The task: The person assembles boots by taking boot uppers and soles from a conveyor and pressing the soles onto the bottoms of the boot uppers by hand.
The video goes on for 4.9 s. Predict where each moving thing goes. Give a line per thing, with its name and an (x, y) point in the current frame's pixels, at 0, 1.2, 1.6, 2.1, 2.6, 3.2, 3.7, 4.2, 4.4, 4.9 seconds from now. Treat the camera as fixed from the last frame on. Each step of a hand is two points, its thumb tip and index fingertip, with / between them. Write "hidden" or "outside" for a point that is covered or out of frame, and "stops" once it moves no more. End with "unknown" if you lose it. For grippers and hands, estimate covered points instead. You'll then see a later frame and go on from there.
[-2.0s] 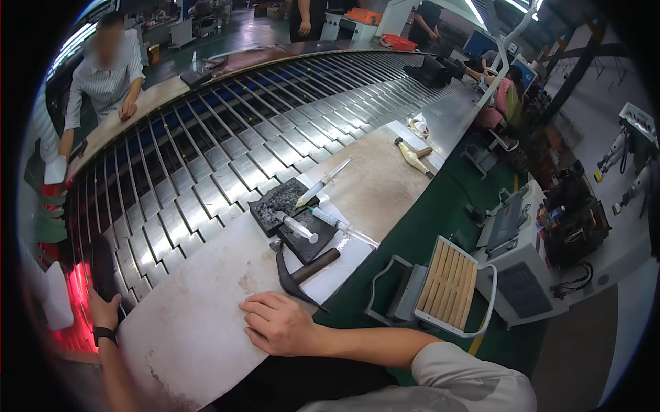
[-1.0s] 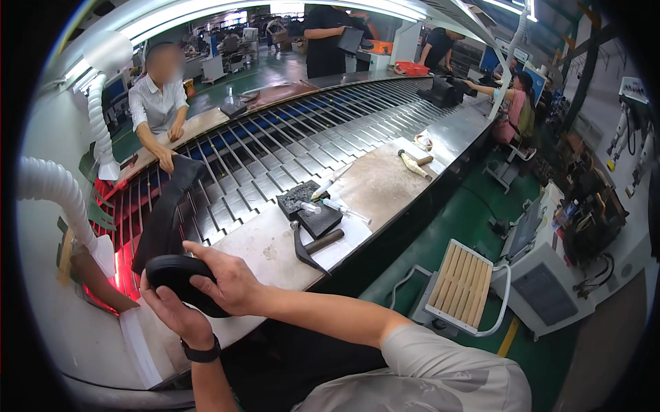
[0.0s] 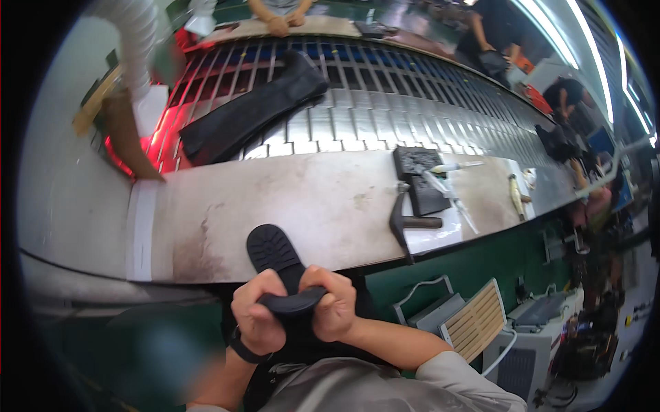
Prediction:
black rubber boot sole: (284, 273) (256, 244) stops
tall black leather boot upper: (260, 111) (258, 120) (368, 37) (384, 80) (446, 262) (418, 324) (407, 339) (375, 345) (385, 351) (383, 346)
left hand: (254, 313)/(279, 298) (201, 219)/(200, 209) (207, 215)/(204, 206) (289, 132)/(276, 112) (432, 206)/(408, 227) (457, 263)/(430, 266) (422, 291)/(400, 283) (372, 326)/(340, 269) (385, 345)/(349, 268) (384, 344)/(367, 297)
right hand: (323, 304)/(304, 290) (276, 122)/(267, 102) (352, 30)/(356, 23) (415, 11)/(409, 20) (522, 269)/(501, 239) (405, 306)/(382, 298) (399, 289)/(385, 271) (391, 304)/(350, 303) (397, 312)/(357, 303) (387, 317)/(360, 303)

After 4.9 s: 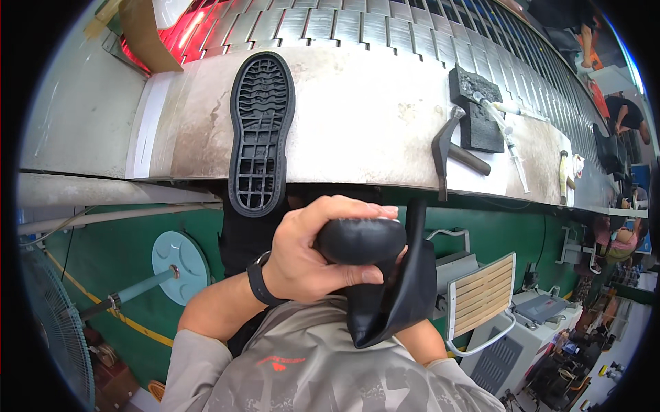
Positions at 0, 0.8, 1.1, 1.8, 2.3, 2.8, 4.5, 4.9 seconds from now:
black rubber boot sole: (260, 134) (260, 134) (260, 134) (279, 180) (289, 232) (293, 231) (313, 208) (315, 207)
tall black leather boot upper: (379, 290) (404, 276) (420, 271) (393, 257) (394, 260) (385, 261) (350, 274) (351, 272)
left hand: (382, 288)/(378, 216) (421, 277)/(447, 213) (425, 276)/(447, 241) (266, 99)/(279, 95) (232, 159)/(302, 153) (233, 157)/(303, 151) (323, 304)/(339, 164) (326, 297)/(343, 163)
right hand: (396, 253)/(369, 227) (400, 290)/(443, 221) (376, 282)/(389, 218) (432, 240)/(374, 219) (433, 242)/(374, 220) (417, 253)/(375, 222) (340, 309)/(349, 236) (341, 308)/(348, 236)

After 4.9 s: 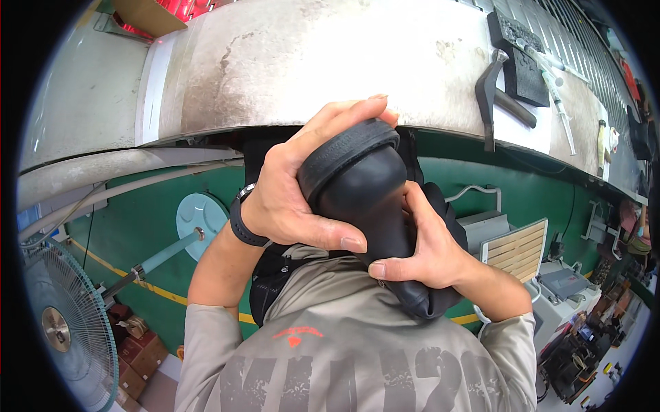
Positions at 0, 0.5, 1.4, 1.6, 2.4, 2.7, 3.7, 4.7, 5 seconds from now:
black rubber boot sole: (343, 150) (345, 149) (362, 126) (365, 125) (378, 120) (354, 133) (370, 138) (336, 177) (355, 155)
left hand: (358, 261)/(376, 97) (362, 251)/(376, 96) (361, 162)/(361, 104) (365, 158)/(369, 106) (366, 163)/(363, 114) (385, 189)/(383, 109) (385, 170)/(390, 105) (378, 155)/(382, 120) (379, 190)/(380, 115)
right hand: (373, 270)/(382, 186) (373, 268)/(380, 187) (387, 241)/(382, 177) (389, 241)/(379, 178) (383, 239)/(377, 185) (378, 248)/(372, 189) (429, 218)/(369, 179) (410, 237)/(357, 192) (405, 236)/(359, 184)

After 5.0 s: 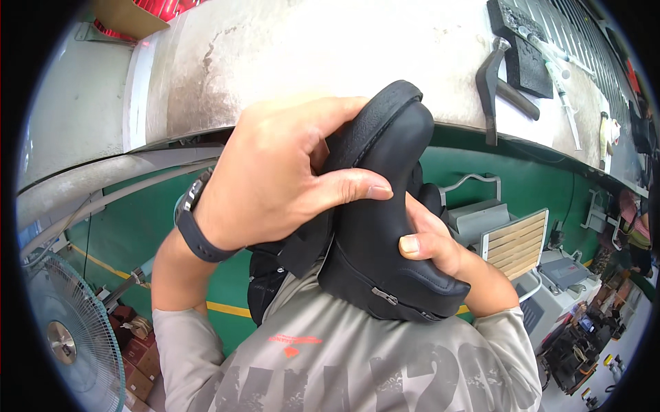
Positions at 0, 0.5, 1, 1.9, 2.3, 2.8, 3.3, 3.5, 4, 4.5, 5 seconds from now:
black rubber boot sole: (345, 160) (337, 166) (306, 207) (312, 212) (269, 271) outside outside hidden outside outside outside
tall black leather boot upper: (373, 237) (370, 234) (360, 249) (363, 250) (363, 274) outside outside outside outside outside outside
left hand: (374, 193)/(374, 111) (372, 182)/(364, 128) (337, 12)/(389, 93) (293, 51)/(369, 95) (312, 94)/(365, 65) (444, 14)/outside (392, 28)/outside (389, 24)/outside (370, 20)/outside outside (366, 7)/outside
right hand: (402, 242)/(354, 183) (388, 235)/(352, 188) (387, 231)/(328, 213) (383, 227)/(328, 215) (411, 258)/(352, 177) (306, 136)/(383, 30) unknown

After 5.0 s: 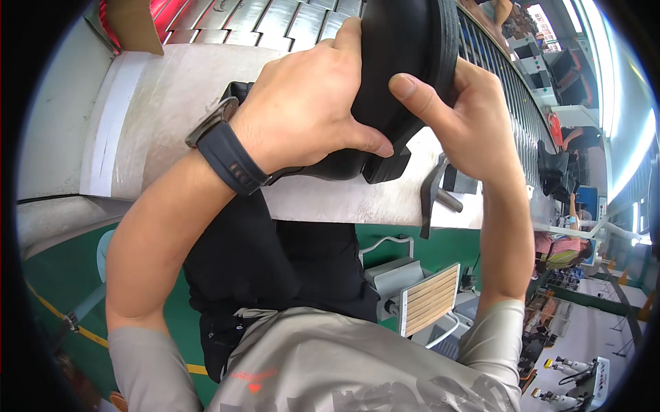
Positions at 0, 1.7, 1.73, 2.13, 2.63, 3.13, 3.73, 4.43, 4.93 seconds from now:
black rubber boot sole: (435, 82) (442, 88) (442, 91) (464, 95) (468, 103) (454, 112) (441, 85) (379, 149) (398, 141)
tall black leather boot upper: (376, 103) (390, 98) (390, 99) (405, 103) (413, 96) (405, 96) (393, 81) (279, 183) (299, 161)
left hand: (372, 138)/(354, 30) (380, 153)/(349, 26) (380, 154)/(350, 26) (381, 163)/(362, 32) (380, 167)/(369, 30) (377, 159)/(365, 28) (377, 155)/(350, 30) (297, 223)/(317, 148) (265, 251)/(245, 161)
right hand: (389, 85)/(412, 89) (457, 47)/(466, 90) (457, 48)/(466, 92) outside/(487, 84) outside/(490, 65) outside/(480, 29) unknown

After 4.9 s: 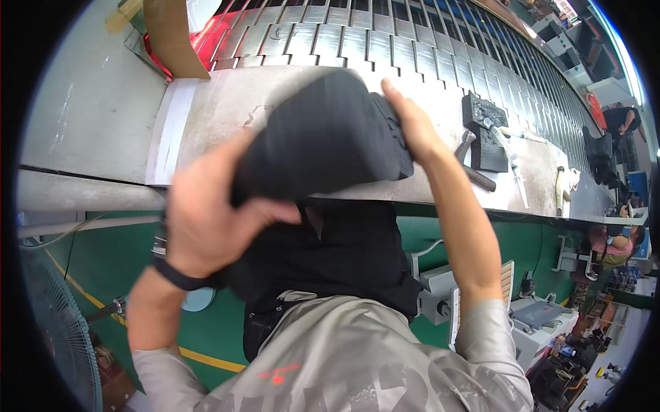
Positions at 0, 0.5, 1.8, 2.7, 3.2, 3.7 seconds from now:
black rubber boot sole: (398, 117) (406, 98) (395, 108) (417, 98) (398, 95) (397, 92)
tall black leather boot upper: (320, 144) (304, 107) (311, 102) (341, 106) (326, 103) (319, 95)
left hand: (286, 204)/(267, 133) (367, 84)/(335, 25) (360, 60)/(327, 30) (385, 109)/(382, 1) (375, 91)/outside (377, 86)/(332, 5)
right hand: (386, 81)/(366, 116) (452, 16)/(390, 2) (413, 103)/(385, 85) (470, 3)/outside (472, 30)/(450, 14) (463, 20)/(433, 3)

